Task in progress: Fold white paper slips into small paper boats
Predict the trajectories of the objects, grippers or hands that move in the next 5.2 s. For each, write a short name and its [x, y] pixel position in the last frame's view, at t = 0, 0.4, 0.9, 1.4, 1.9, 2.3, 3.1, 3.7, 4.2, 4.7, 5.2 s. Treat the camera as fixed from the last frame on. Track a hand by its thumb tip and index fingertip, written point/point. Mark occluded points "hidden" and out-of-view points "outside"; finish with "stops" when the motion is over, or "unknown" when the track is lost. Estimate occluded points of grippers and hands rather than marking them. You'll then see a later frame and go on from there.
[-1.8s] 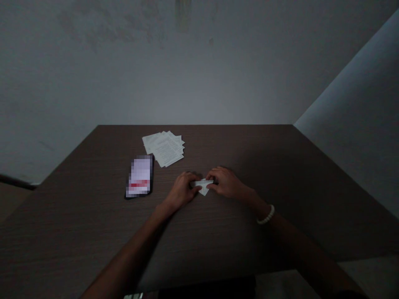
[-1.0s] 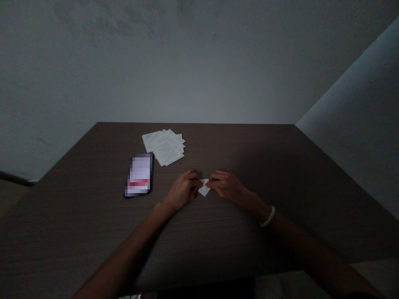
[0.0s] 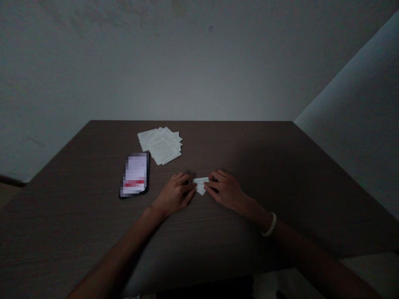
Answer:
left hand: [195, 190]/[198, 188] [191, 191]/[194, 188] [188, 192]/[191, 191] [191, 195]/[194, 196] [190, 194]/[195, 190] [189, 195]/[194, 190] [194, 195]/[201, 185] [185, 199]/[191, 190] [185, 199]/[191, 190] [195, 186]/[190, 187] [190, 184]/[186, 186]
right hand: [205, 188]/[205, 187] [203, 186]/[205, 187] [202, 184]/[203, 184] [197, 183]/[199, 183] [203, 181]/[204, 183] [213, 177]/[213, 179] [204, 181]/[205, 181] [206, 180]/[206, 181] [200, 182]/[200, 183] [210, 181]/[210, 184] [207, 191]/[204, 191]

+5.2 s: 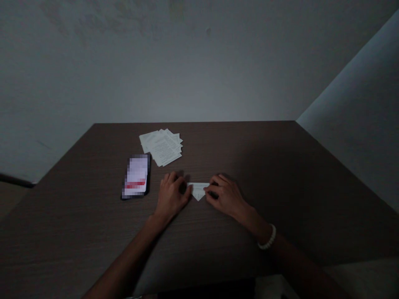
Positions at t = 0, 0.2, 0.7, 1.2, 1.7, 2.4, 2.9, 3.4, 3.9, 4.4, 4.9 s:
left hand: [191, 185]/[186, 187] [187, 185]/[185, 186] [193, 193]/[192, 189] [193, 193]/[191, 192] [188, 189]/[194, 189] [193, 197]/[193, 198] [194, 191]/[194, 193] [195, 191]/[195, 193] [198, 191]/[195, 191] [189, 191]/[188, 192] [187, 200]/[194, 199]
right hand: [207, 193]/[204, 192] [206, 193]/[205, 192] [204, 195]/[205, 189] [203, 196]/[202, 185] [204, 186]/[202, 187] [205, 195]/[206, 195] [202, 190]/[204, 191] [202, 190]/[206, 191] [202, 190]/[205, 191] [202, 191]/[205, 191] [201, 185]/[204, 185]

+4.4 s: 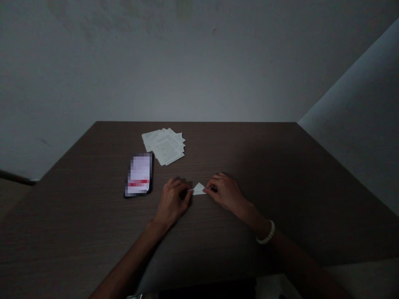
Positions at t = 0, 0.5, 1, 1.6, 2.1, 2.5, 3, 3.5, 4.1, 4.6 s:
folded white paper slip: [199, 189] [198, 189] [197, 188] [198, 189] [198, 190] [197, 191] [197, 191] [198, 192] [202, 181] [201, 178]
left hand: [192, 191]/[191, 191] [190, 199]/[197, 198] [190, 210]/[198, 200] [190, 211]/[196, 202] [187, 203]/[192, 199] [195, 195]/[191, 192] [182, 189]/[182, 190] [191, 195]/[193, 190] [195, 185]/[195, 188] [195, 180]/[194, 182]
right hand: [204, 190]/[208, 191] [203, 185]/[206, 184] [199, 193]/[201, 193] [208, 185]/[207, 187] [207, 201]/[201, 197] [205, 208]/[198, 200] [205, 208]/[199, 201] [206, 202]/[201, 199] [203, 185]/[203, 179] [206, 180]/[206, 180]

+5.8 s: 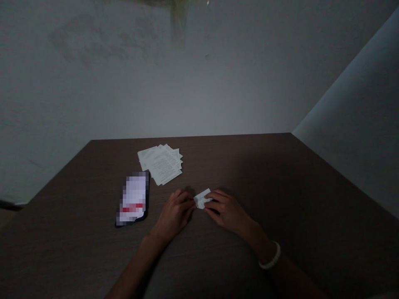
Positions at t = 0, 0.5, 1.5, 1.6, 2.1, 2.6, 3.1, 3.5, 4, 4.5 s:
left hand: [194, 207]/[198, 207] [195, 204]/[197, 207] [188, 204]/[197, 204] [189, 204]/[196, 205] [192, 203]/[195, 203] [196, 203]/[194, 201] [197, 205]/[194, 198] [203, 215]/[202, 202] [198, 210]/[202, 205] [195, 207]/[198, 203]
right hand: [205, 210]/[203, 210] [206, 212]/[200, 212] [207, 213]/[196, 209] [207, 212]/[196, 209] [207, 211]/[196, 208] [209, 212]/[200, 212] [215, 200]/[209, 189] [210, 199]/[207, 190] [209, 196]/[209, 188] [215, 202]/[207, 199]

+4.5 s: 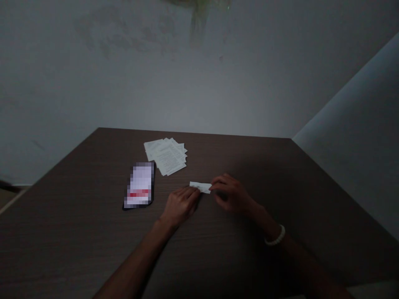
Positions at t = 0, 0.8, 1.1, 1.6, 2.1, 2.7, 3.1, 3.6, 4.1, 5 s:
left hand: [197, 197]/[200, 195] [202, 202]/[203, 202] [203, 203]/[204, 202] [203, 206]/[209, 199] [207, 206]/[209, 196] [207, 206]/[209, 197] [206, 206]/[208, 199] [206, 205]/[209, 197] [206, 206]/[208, 199] [197, 198]/[207, 189]
right hand: [216, 194]/[209, 191] [211, 194]/[209, 195] [210, 192]/[209, 193] [210, 191]/[209, 192] [211, 187]/[212, 187] [211, 189]/[209, 189] [209, 191]/[209, 190] [209, 192]/[210, 188] [211, 189]/[210, 187] [211, 189]/[209, 183]

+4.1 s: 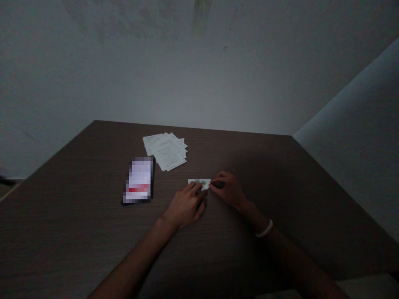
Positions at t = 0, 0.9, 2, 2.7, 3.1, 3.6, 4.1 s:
left hand: [206, 202]/[208, 195] [197, 194]/[206, 185] [195, 186]/[195, 186] [189, 190]/[196, 188] [196, 190]/[196, 190] stops

